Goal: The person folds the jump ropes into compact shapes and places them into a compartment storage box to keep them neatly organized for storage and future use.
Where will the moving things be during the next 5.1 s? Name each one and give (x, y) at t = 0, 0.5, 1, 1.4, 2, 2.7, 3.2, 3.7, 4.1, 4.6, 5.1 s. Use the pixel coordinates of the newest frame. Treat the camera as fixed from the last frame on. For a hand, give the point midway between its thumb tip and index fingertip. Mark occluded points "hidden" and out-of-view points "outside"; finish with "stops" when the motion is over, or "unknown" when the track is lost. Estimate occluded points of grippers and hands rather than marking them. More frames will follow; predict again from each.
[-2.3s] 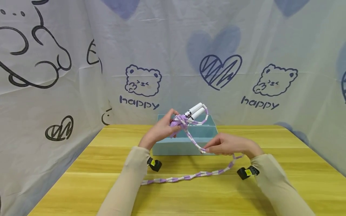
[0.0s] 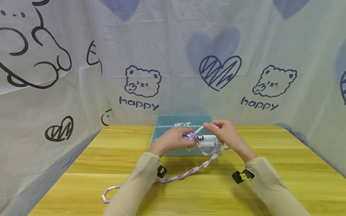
purple and white beaded jump rope: (193, 139) (191, 142) (187, 139) (186, 138) (189, 139) (190, 139) (186, 130) (182, 126) (182, 126) (183, 126) (186, 130)
left hand: (192, 141) (187, 144) (185, 141) (183, 142) (187, 141) (192, 137) (185, 129) (180, 124) (180, 126) (182, 126) (185, 130)
right hand: (204, 129) (209, 134) (217, 134) (219, 125) (222, 122) (221, 125) (217, 128) (210, 134) (204, 144) (198, 150) (195, 148)

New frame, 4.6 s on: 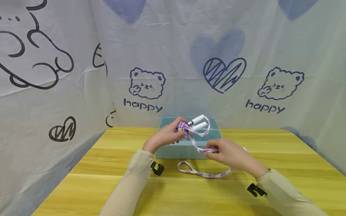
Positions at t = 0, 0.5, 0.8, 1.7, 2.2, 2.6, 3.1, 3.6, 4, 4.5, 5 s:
purple and white beaded jump rope: (186, 128) (189, 132) (193, 137) (195, 142) (192, 141) (193, 143) (195, 144) (192, 140) (189, 134) (186, 129) (184, 125)
left hand: (185, 128) (188, 131) (192, 135) (199, 139) (190, 142) (196, 137) (199, 137) (195, 136) (190, 130) (187, 125) (185, 123)
right hand: (202, 152) (198, 150) (197, 143) (201, 132) (208, 130) (214, 123) (219, 126) (227, 126) (223, 130) (225, 133) (211, 150)

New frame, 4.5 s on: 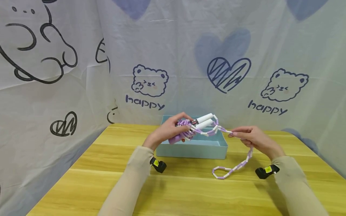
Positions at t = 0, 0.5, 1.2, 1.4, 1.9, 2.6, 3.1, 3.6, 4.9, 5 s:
purple and white beaded jump rope: (189, 128) (187, 124) (190, 127) (193, 131) (197, 137) (196, 140) (193, 138) (197, 143) (187, 126) (187, 125)
left hand: (189, 124) (188, 122) (191, 129) (195, 133) (200, 140) (197, 138) (193, 136) (202, 136) (189, 123) (189, 121)
right hand: (227, 134) (213, 150) (202, 146) (202, 138) (203, 133) (213, 127) (214, 126) (218, 126) (221, 140) (219, 141)

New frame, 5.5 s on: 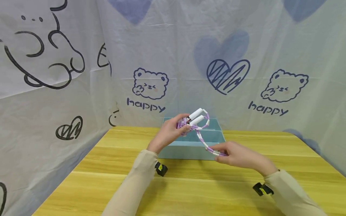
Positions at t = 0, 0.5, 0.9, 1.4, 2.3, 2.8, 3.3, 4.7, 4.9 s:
purple and white beaded jump rope: (187, 124) (188, 126) (191, 132) (197, 134) (198, 140) (197, 134) (196, 132) (193, 136) (192, 135)
left hand: (188, 121) (191, 125) (194, 132) (198, 134) (200, 141) (199, 134) (197, 133) stops
right hand: (207, 154) (197, 155) (200, 140) (205, 125) (218, 123) (220, 123) (214, 128) (207, 137) (207, 134)

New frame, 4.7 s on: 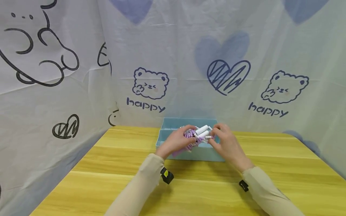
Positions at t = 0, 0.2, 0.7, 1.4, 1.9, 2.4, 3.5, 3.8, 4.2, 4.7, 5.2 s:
purple and white beaded jump rope: (192, 136) (192, 135) (196, 134) (189, 127) (190, 129) (191, 127) (187, 123) (187, 123) (184, 117) (190, 129) hidden
left hand: (194, 133) (194, 132) (200, 131) (190, 121) (189, 118) (189, 120) (183, 117) (184, 117) (185, 114) (188, 128) unknown
right hand: (207, 137) (207, 134) (219, 122) (191, 134) (187, 140) (188, 140) (207, 127) stops

